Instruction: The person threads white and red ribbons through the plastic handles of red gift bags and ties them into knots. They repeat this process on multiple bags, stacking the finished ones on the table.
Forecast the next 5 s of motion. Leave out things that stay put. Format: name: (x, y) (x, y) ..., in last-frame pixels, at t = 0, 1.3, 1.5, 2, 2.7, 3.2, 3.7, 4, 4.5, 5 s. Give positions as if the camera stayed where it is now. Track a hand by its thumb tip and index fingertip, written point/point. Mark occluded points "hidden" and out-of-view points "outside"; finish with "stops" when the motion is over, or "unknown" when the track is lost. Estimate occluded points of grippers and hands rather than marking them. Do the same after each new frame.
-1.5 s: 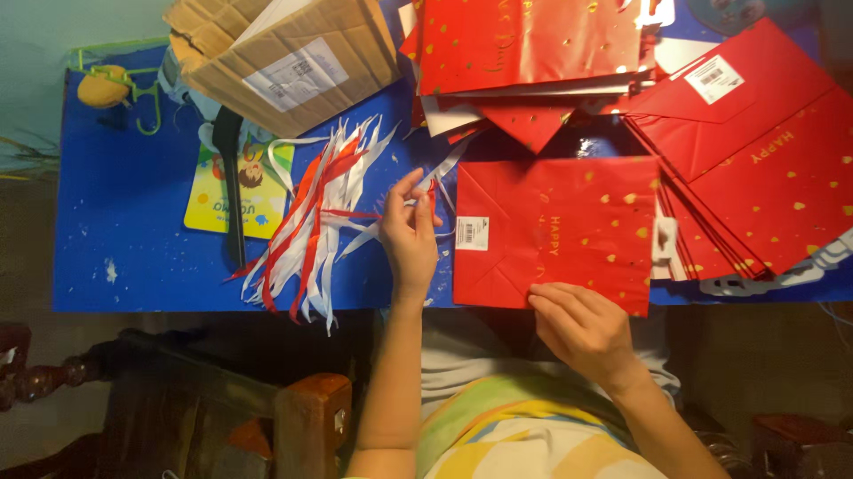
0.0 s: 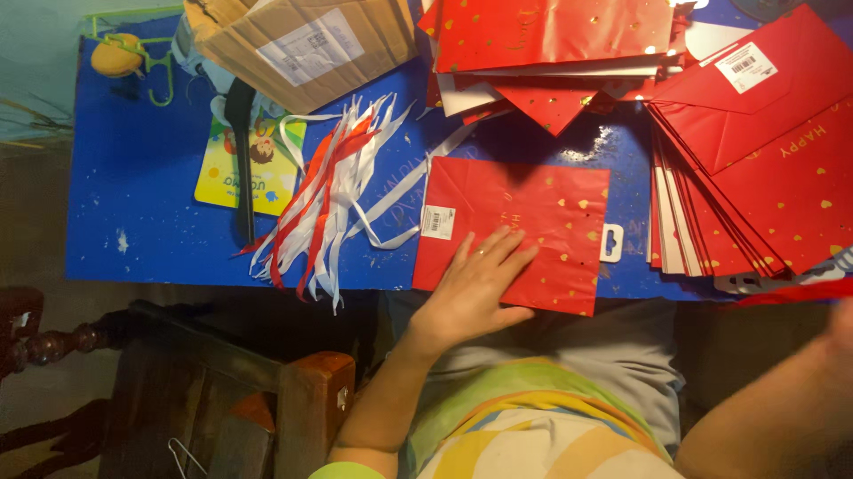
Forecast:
red ribbon: (800, 293) (558, 254) (559, 249) (560, 252) (550, 238) (540, 242) (542, 251) (543, 247) (512, 244) (490, 244)
left hand: (530, 310)/(533, 245) (546, 243)/(551, 230) (550, 250)/(558, 237) (547, 251)/(547, 249) (521, 222)/(523, 220) (459, 207)/(468, 206) (461, 211)/(467, 209) (464, 211)/(469, 209) (400, 208)/(406, 205) (383, 222)/(380, 210)
right hand: outside/(846, 244) (562, 257)/(566, 251) (562, 256)/(569, 253) (567, 252)/(573, 248) (571, 258)/(575, 248) (573, 260)/(576, 253) (583, 246)/(585, 236) (574, 257)/(574, 228) (564, 268)/(558, 247) (565, 269)/(564, 220)

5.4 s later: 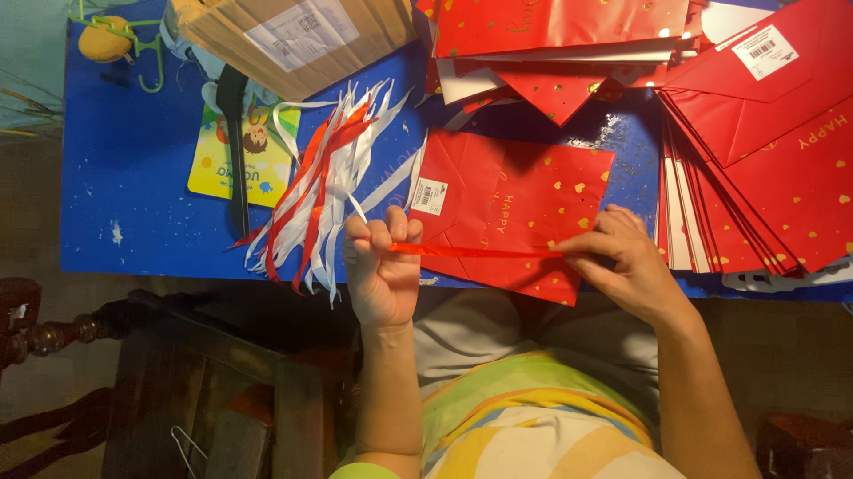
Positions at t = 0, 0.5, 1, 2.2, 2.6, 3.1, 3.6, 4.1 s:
red gift bag with gold hearts: (508, 214) (506, 216) (503, 215) (495, 211) (495, 212) (485, 213) stops
red ribbon: (477, 253) (465, 259) (531, 265) (539, 254) (539, 256) (469, 220) stops
left hand: (361, 248)/(365, 242) (342, 245)/(348, 236) (548, 212)/(554, 196) (554, 194)/(551, 189) (560, 200)/(558, 195) (572, 209)/(555, 207) (555, 209)/(548, 202) (555, 213)/(547, 203)
right hand: (572, 265)/(559, 246) (583, 269)/(558, 263) (573, 250)/(608, 174) (580, 246)/(585, 190) (579, 247)/(584, 190) (587, 219)/(578, 200) (583, 212)/(567, 199) (577, 216)/(574, 211)

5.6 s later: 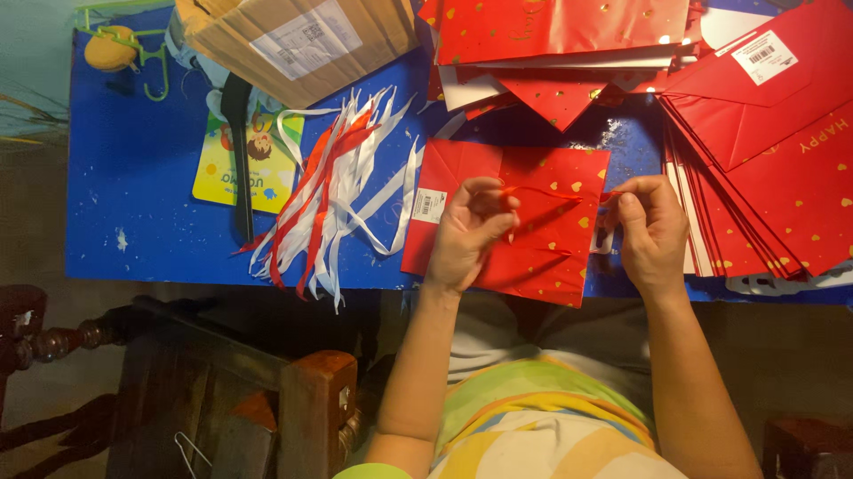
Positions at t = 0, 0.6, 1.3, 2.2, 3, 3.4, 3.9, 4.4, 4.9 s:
red gift bag with gold hearts: (505, 221) (507, 209) (506, 208) (509, 210) (512, 211) (513, 211) (514, 208) (518, 205) (539, 223)
red ribbon: (526, 197) (510, 205) (536, 195) (636, 203) (659, 190) (668, 178) (647, 191) (655, 193) (597, 236)
left hand: (509, 216)/(501, 183) (482, 203)/(497, 179) (529, 241)/(524, 214) (538, 244)/(540, 190) (585, 262)/(557, 186) (573, 251)/(537, 180) (563, 236)/(539, 180) (563, 234)/(552, 233) (573, 274)/(567, 266)
right hand: (624, 195)/(619, 193) (629, 194)/(623, 193) (632, 195)/(625, 195) (776, 209)/(765, 205) (733, 202)/(738, 183) (610, 217)/(617, 190) (646, 191)/(648, 189) (679, 193)/(670, 184) (604, 277)/(611, 270)

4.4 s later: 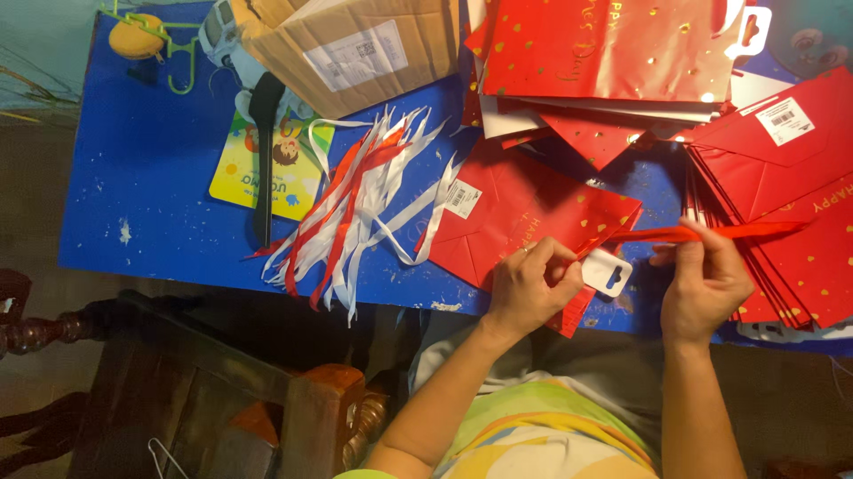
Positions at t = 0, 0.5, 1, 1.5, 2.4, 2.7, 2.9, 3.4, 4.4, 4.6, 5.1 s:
red gift bag with gold hearts: (533, 233) (552, 252) (555, 270) (546, 313) (565, 251) (522, 275) (511, 274) (506, 276) (510, 269) stops
red ribbon: (666, 234) (609, 270) (579, 290) (593, 345) hidden hidden hidden hidden hidden hidden hidden
red ribbon: hidden hidden hidden hidden (342, 227) (378, 234) (472, 261) (496, 276) (731, 318) (651, 358) (628, 366)
left hand: (576, 265)/(565, 264) (590, 306)/(587, 298) (548, 319)/(548, 304) (563, 371)/(559, 362) (408, 148)/(401, 144) (511, 226)/(503, 224) (597, 282)/(589, 274) (620, 311)/(616, 302) (575, 287)/(570, 268) (577, 290)/(568, 273) (609, 312)/(562, 279)
right hand: (687, 236)/(679, 227) (607, 309)/(614, 303) (586, 339)/(589, 313) (647, 291)/(656, 258) (658, 259)/(679, 233) (628, 268)/(635, 246) (639, 282)/(630, 263) (644, 301)/(635, 278) (814, 289)/(808, 285) (670, 255)/(664, 248) (633, 264)/(628, 265)

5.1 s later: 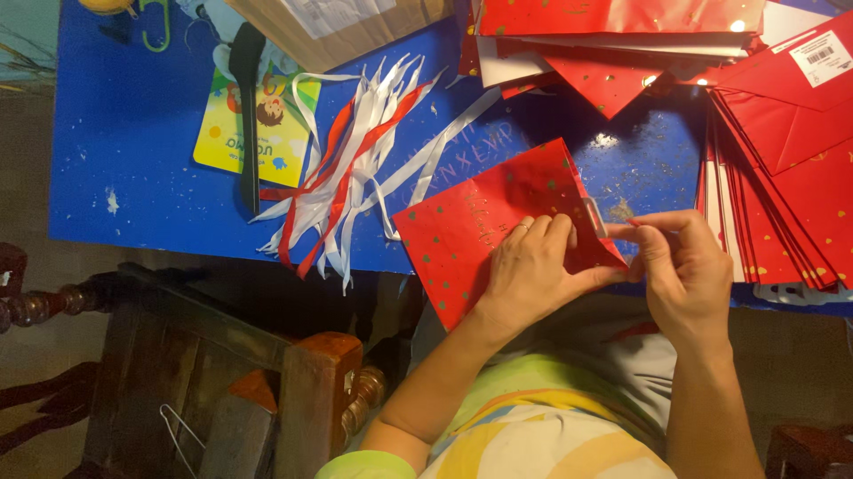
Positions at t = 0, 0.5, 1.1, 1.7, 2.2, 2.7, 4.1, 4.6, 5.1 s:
red gift bag with gold hearts: (509, 234) (508, 235) (501, 223) (500, 222) (492, 216) (496, 209) (498, 208) (514, 234) (507, 223)
red ribbon: (633, 331) (585, 241) (564, 276) (569, 263) (552, 237) (558, 242) (503, 255) (491, 260) (553, 251)
left hand: (616, 276)/(567, 243) (567, 264)/(559, 250) (548, 267)/(545, 261) (551, 257)/(549, 252) (539, 247)/(535, 218) (542, 244)/(552, 236) (417, 231)/(412, 243) (401, 266)/(396, 258) (549, 213)/(547, 206)
right hand: (643, 226)/(638, 227) (612, 239)/(605, 237) (572, 265)/(572, 259) (585, 262)/(577, 263) (584, 260)/(576, 255) (581, 242)/(583, 233) (586, 241)/(583, 226) (601, 268)/(595, 254) (598, 242)/(613, 195)

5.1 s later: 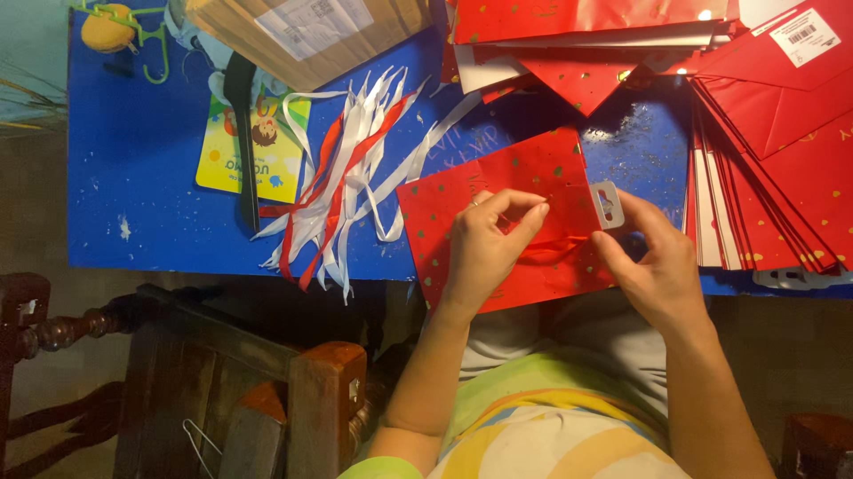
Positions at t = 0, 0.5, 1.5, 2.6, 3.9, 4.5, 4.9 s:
red gift bag with gold hearts: (504, 224) (495, 238) (499, 244) (506, 242) stops
red ribbon: (549, 249) (530, 230) (522, 269) (564, 232) (688, 183) (647, 249) (563, 268)
left hand: (543, 211)/(541, 205) (548, 217)/(539, 218) (518, 220)/(520, 208) (522, 238)/(535, 214) (560, 260)/(563, 232) (573, 275)/(564, 233) (549, 289)/(553, 251)
right hand: (597, 236)/(609, 188) (583, 262)/(573, 200) (572, 221)/(568, 214) (681, 192)/(678, 198) (847, 202)/(810, 182) (787, 212)/(760, 223) (566, 271)/(562, 270)

